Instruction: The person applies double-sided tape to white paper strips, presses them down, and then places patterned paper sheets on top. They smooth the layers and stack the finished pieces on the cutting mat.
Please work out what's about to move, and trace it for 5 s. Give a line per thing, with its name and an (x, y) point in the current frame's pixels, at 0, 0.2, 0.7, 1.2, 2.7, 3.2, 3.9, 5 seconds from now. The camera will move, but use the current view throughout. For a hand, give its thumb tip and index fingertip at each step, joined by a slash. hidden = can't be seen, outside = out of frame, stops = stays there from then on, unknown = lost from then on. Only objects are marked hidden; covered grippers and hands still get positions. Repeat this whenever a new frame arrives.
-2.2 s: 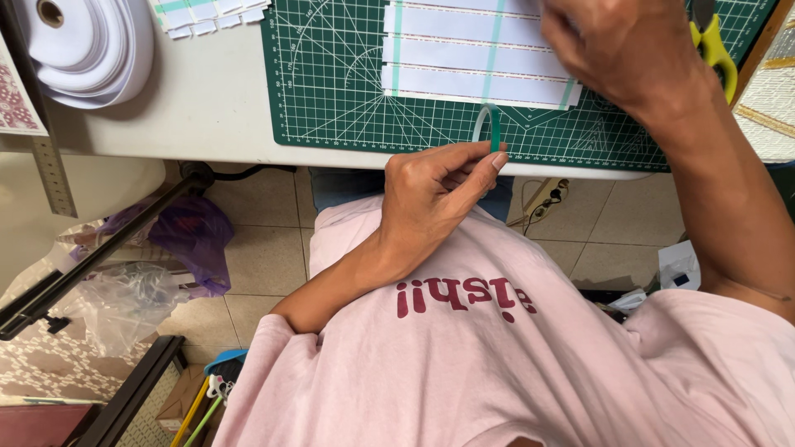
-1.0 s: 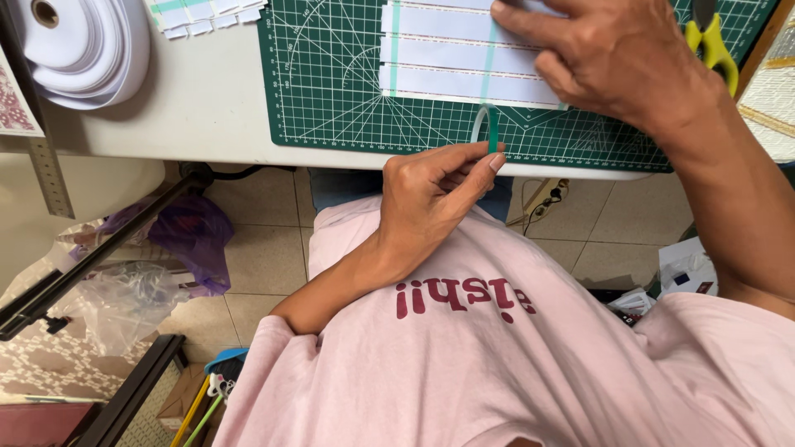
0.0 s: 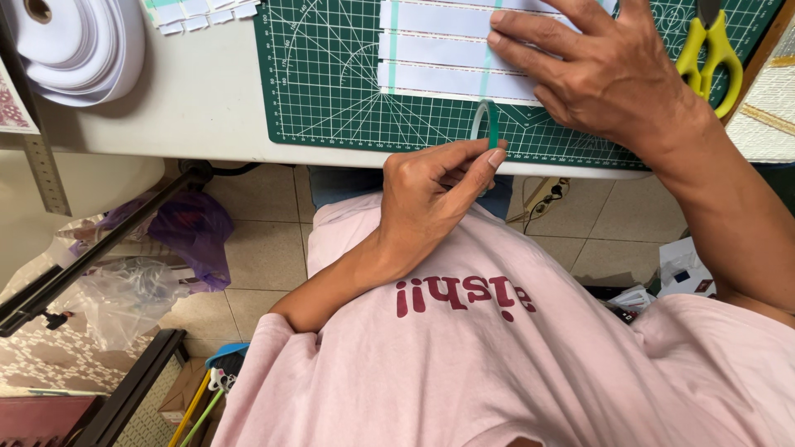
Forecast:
green tape roll: (488, 134) (488, 134) (485, 143) (485, 141) (489, 140) (487, 137) (482, 166) (481, 169)
left hand: (497, 155)/(501, 139) (498, 153)/(500, 145) (496, 148)/(501, 156) (498, 148)/(501, 161) (488, 176)/(503, 138) (485, 172)/(498, 138) (480, 193)/(490, 166) (483, 193)/(490, 169)
right hand: (536, 73)/(505, 41) (524, 64)/(509, 41) (543, 66)/(511, 40) (526, 82)/(499, 54) (525, 86)/(502, 66) (526, 107)/(496, 82) (517, 104)/(498, 80) (514, 120)/(491, 96)

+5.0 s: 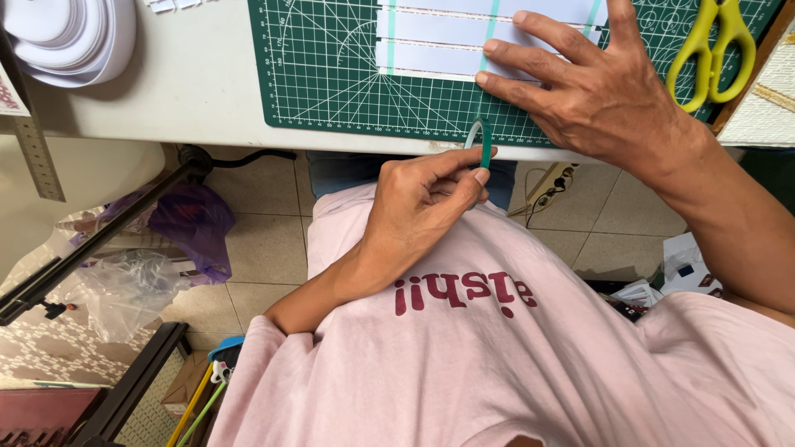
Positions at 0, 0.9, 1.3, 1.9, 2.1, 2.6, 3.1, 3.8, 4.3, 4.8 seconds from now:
green tape roll: (479, 151) (479, 154) (479, 158) (481, 157) (485, 157) (481, 159) (481, 159) (474, 169) (431, 188) (198, 100)
yellow-handled scissors: (713, 35) (713, 35) (707, 50) (700, 113) (639, 119) (618, 116) (612, 117) (621, 121) (767, 41) (745, 63)
left hand: (482, 176)/(489, 151) (477, 163)/(483, 138) (478, 166)/(484, 140) (479, 171)/(486, 143) (480, 174)/(485, 147) (478, 175)/(482, 149) (479, 176)/(483, 150) (468, 187)/(475, 159) (436, 228)/(441, 211) (242, 149)/(233, 127)
right hand: (515, 101)/(490, 76) (546, 82)/(516, 70) (707, 83)/(740, 37) (698, 134)/(735, 88) (672, 158)/(706, 101) (662, 139)/(670, 103) (655, 117)/(657, 92) (674, 119)/(678, 96) (757, 75)/(782, 67) (750, 69)/(764, 46)

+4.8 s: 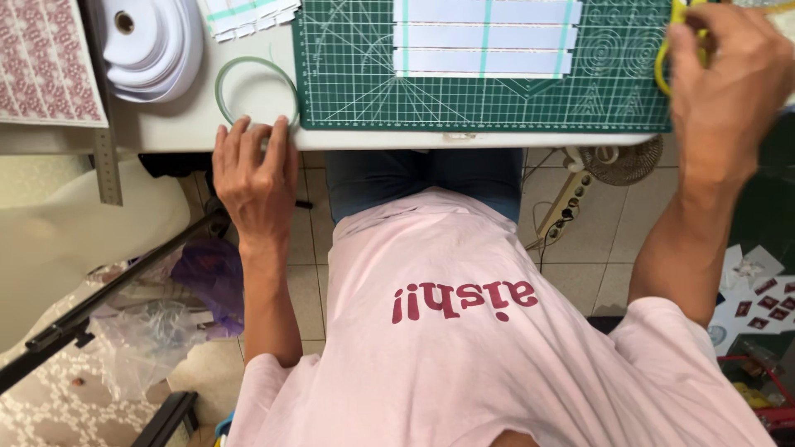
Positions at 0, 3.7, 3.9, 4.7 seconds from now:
white sheet with taped strips: (486, 27) (467, 12) (468, 12) (479, 5)
left hand: (287, 138)/(282, 118) outside outside outside

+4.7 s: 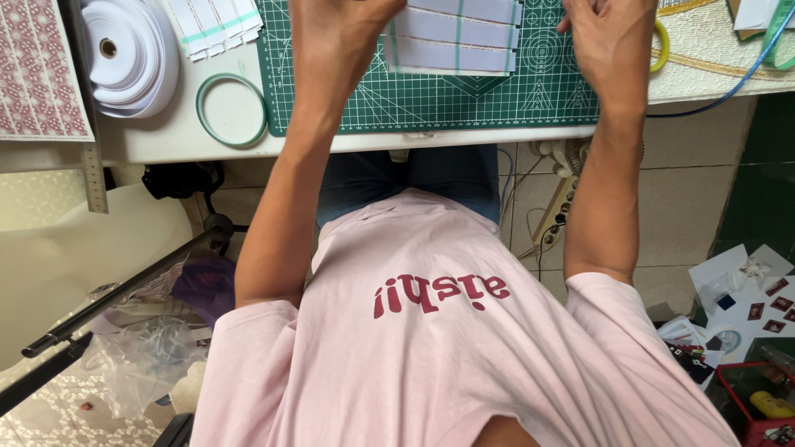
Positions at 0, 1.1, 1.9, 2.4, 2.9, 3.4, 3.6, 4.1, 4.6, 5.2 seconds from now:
white sheet with taped strips: (455, 25) outside (445, 51) (424, 56) stops
left hand: outside/(383, 21) (362, 9)/outside (355, 91)/(365, 86) (508, 78)/(500, 30) (523, 98)/(491, 37) (525, 104)/(496, 36) stops
right hand: outside/(564, 2) outside (551, 96)/(543, 95) (542, 19)/(551, 15) (545, 35)/(531, 26) (531, 31)/(531, 25) (527, 29)/(529, 23) (524, 18)/(522, 17) (525, 28)/(522, 30) (524, 33)/(510, 25)

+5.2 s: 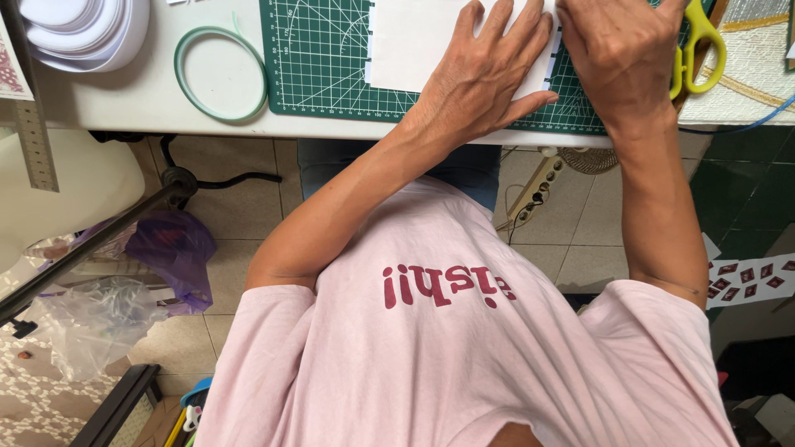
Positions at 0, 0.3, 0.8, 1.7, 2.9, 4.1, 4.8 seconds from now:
left hand: (560, 96)/(538, 12) (558, 97)/(539, 13) (560, 100)/(541, 14) (561, 105)/(539, 9) (498, 75)/(458, 2) stops
right hand: (582, 12)/(571, 1) (604, 34)/(573, 10) (598, 30)/outside (584, 39)/(562, 3) outside outside (514, 0)/outside

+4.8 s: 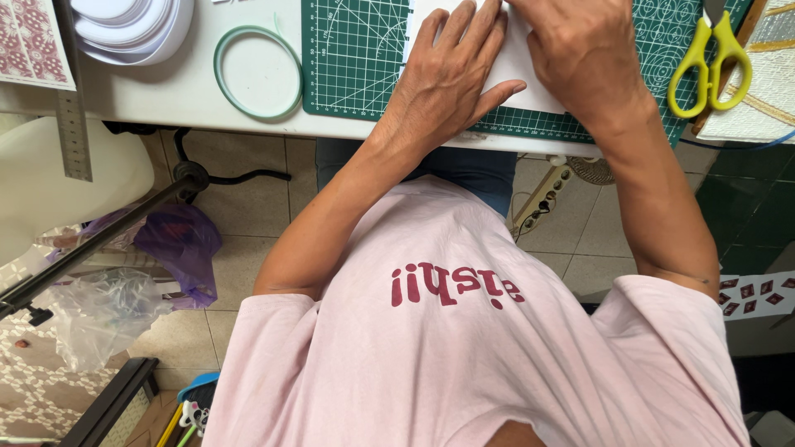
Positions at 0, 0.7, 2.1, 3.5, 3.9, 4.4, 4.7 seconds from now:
left hand: (526, 84)/(491, 16) (522, 84)/(499, 5) (461, 68)/outside (461, 65)/outside (461, 67)/(442, 8) (462, 69)/(438, 7) (462, 70)/(431, 2)
right hand: (551, 16)/outside (575, 13)/(552, 8) outside outside outside (486, 20)/outside (482, 26)/outside

